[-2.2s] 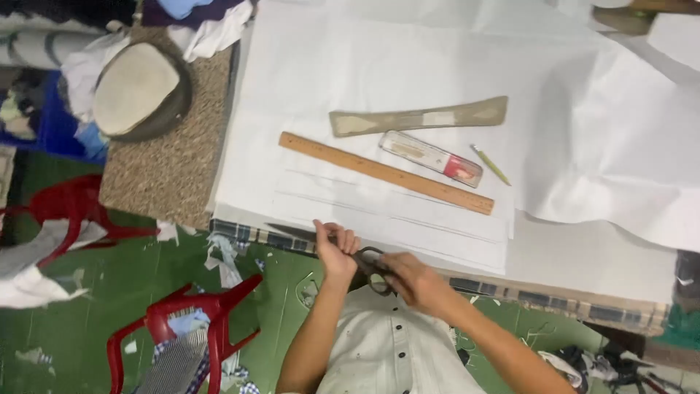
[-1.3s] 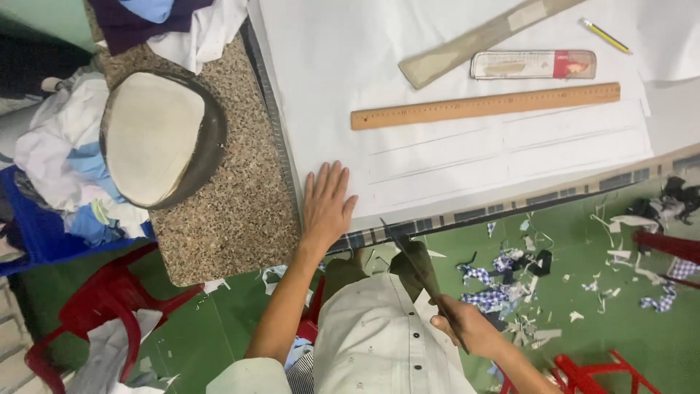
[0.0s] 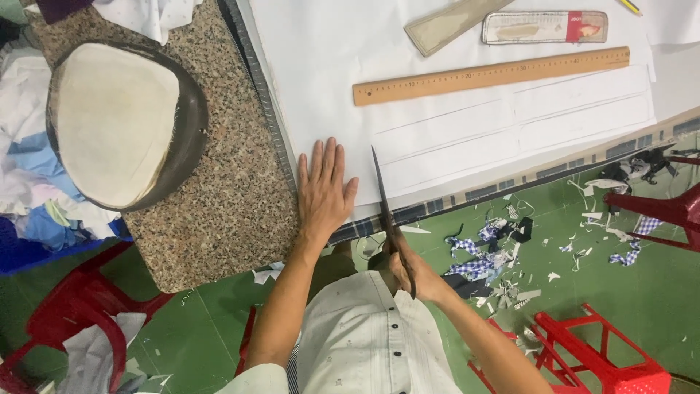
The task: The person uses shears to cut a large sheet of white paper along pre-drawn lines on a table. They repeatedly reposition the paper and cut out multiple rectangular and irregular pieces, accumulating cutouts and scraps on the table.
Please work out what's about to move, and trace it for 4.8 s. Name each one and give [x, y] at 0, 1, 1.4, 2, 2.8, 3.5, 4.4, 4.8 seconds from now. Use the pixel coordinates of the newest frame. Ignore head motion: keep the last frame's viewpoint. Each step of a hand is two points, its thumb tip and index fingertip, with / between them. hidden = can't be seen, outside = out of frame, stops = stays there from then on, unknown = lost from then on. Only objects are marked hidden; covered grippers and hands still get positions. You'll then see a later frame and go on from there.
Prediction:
large dark metal shears: [389, 224] [558, 257] [689, 199] outside outside outside outside outside
left hand: [358, 176]/[343, 145] [479, 164]/[457, 126] [542, 129]/[508, 99] [535, 115]/[508, 94] [646, 91]/[605, 100] [636, 90]/[596, 102] [625, 91]/[591, 99] [624, 91]/[590, 99]
right hand: [390, 251]/[379, 255] [547, 294]/[537, 282] [691, 238]/[685, 220] outside outside outside outside outside

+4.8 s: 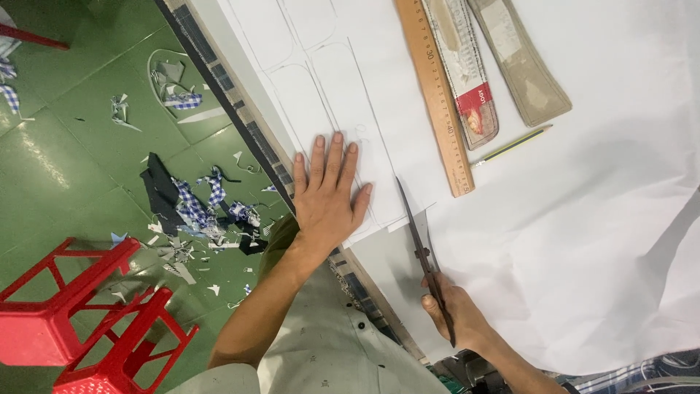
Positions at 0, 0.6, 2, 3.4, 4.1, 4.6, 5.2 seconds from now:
large dark metal shears: [423, 256] [417, 228] [404, 188] [407, 184] [390, 144] [395, 139] [396, 132]
left hand: [371, 182]/[355, 143] [366, 168]/[355, 123] [353, 116]/[345, 67] [352, 116]/[337, 61] [349, 116]/[334, 60] [311, 34]/outside [307, 24]/outside
right hand: [427, 299]/[421, 294] [422, 272]/[412, 265] [405, 232]/[399, 232] [410, 226]/[404, 233] [388, 183]/[392, 195] [405, 179]/[399, 194] [411, 169]/[406, 186]

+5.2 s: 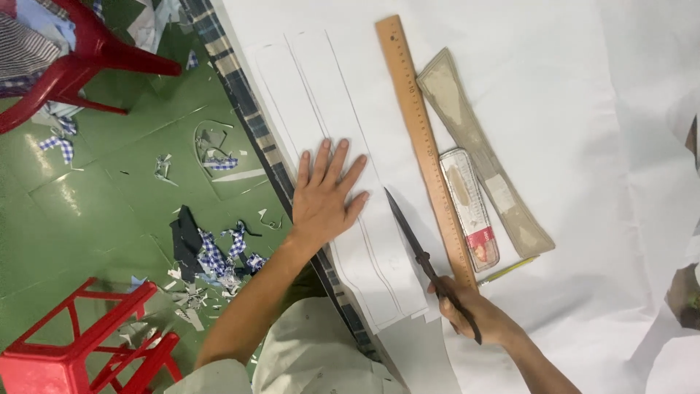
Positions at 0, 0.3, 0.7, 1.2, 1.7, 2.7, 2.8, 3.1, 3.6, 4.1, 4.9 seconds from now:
large dark metal shears: [424, 260] [414, 250] [412, 247] [405, 235] [402, 230] [392, 205] [392, 206] [396, 211] [389, 196] [388, 198] [375, 158]
left hand: [368, 192]/[365, 155] [366, 193]/[364, 155] [363, 187]/[364, 152] [363, 187]/[362, 150] [363, 186]/[360, 148] [347, 154]/[340, 116] [347, 122]/[338, 79] [344, 112]/[340, 71] [344, 109]/[339, 68] [343, 110]/[338, 70] [340, 109]/[322, 64]
right hand: [438, 298]/[430, 300] [422, 289]/[417, 286] [415, 283]/[415, 284] [406, 274]/[402, 273] [404, 266]/[402, 268] [391, 243]/[391, 244] [392, 248]/[395, 252] [403, 250]/[400, 257] [387, 233]/[389, 235] [385, 231]/[391, 242] [368, 194]/[375, 203]

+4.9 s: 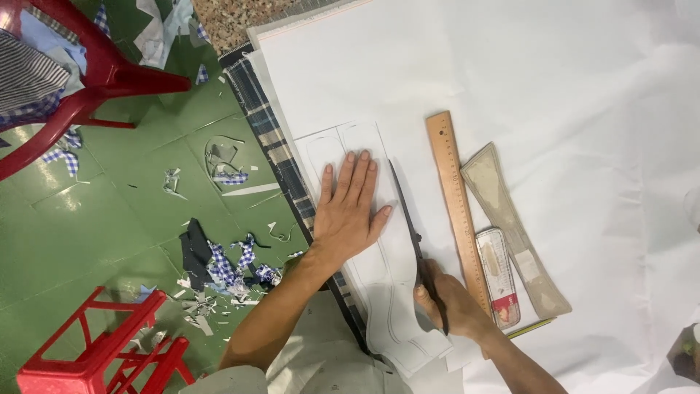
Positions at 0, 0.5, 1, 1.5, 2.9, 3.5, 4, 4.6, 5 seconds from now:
large dark metal shears: [417, 241] [417, 239] [418, 241] [408, 210] [421, 208] [449, 212] [461, 199] [453, 185] [448, 185]
right hand: [415, 286]/[414, 278] [417, 280]/[416, 277] [422, 283]/[421, 287] [407, 253]/[405, 249] [439, 248]/[429, 255] [464, 257]/[473, 269] [489, 240]/[484, 245] [479, 224]/[480, 229] [473, 221]/[477, 230]

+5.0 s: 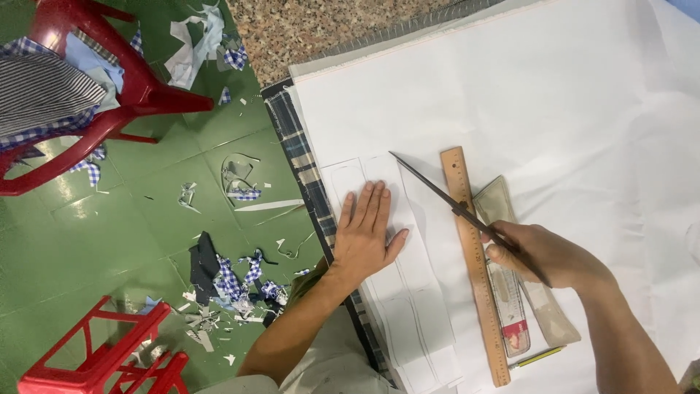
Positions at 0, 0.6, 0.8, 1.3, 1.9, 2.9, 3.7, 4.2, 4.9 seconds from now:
large dark metal shears: [463, 211] [445, 216] [462, 248] [503, 353] [426, 358] [409, 341] [397, 322] stops
white paper strip with drawn pattern lines: [400, 285] [400, 285] [400, 285] [404, 303] [369, 339] [372, 318] [370, 309] stops
left hand: [408, 228]/[387, 190] [409, 230]/[390, 191] [410, 232]/[394, 195] [420, 285]/[403, 239] [390, 333]/[388, 278] [383, 309]/[386, 276] stops
right hand: [487, 246]/[490, 254] [453, 257]/[461, 251] [454, 294]/[477, 276] [486, 376]/[525, 372] outside/[422, 391] [403, 392]/[394, 369] [383, 359]/[381, 357] stops

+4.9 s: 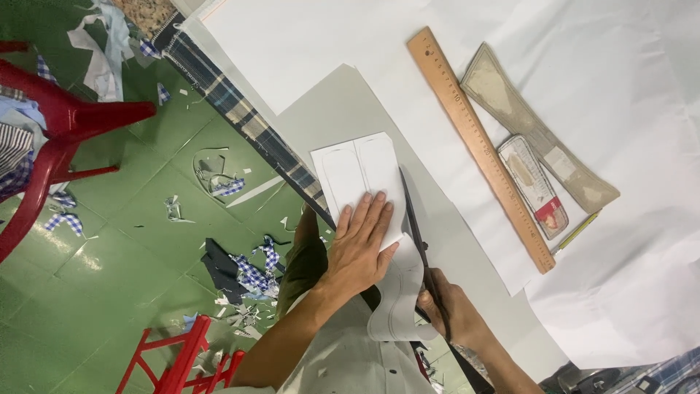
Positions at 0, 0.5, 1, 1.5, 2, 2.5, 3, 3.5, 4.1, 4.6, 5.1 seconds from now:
large dark metal shears: [422, 250] [422, 250] [421, 250] [422, 250] [421, 248] [524, 293] [536, 335] [519, 352] [518, 355] [518, 364] [522, 374]
white paper strip with drawn pattern lines: [385, 244] [384, 242] [385, 242] [385, 243] [385, 243] [417, 213] [453, 272] [470, 311] [497, 349] [478, 299] [478, 311]
left hand: [397, 242]/[390, 203] [397, 243]/[390, 203] [398, 242]/[391, 203] [397, 243]/[390, 203] [397, 243]/[390, 204] [430, 172]/[385, 120] [473, 300]/[453, 264] [492, 330]/[467, 291] outside [479, 291]/[451, 256] [474, 327]/[449, 301]
right hand: [420, 294]/[416, 286] [416, 290]/[421, 293] [416, 289]/[418, 292] [423, 293]/[419, 293] [417, 288]/[421, 295] [497, 334]/[506, 316] [526, 376]/[523, 354] [520, 392]/[511, 370] [514, 393]/[507, 379] outside/[514, 379] outside/[530, 380]

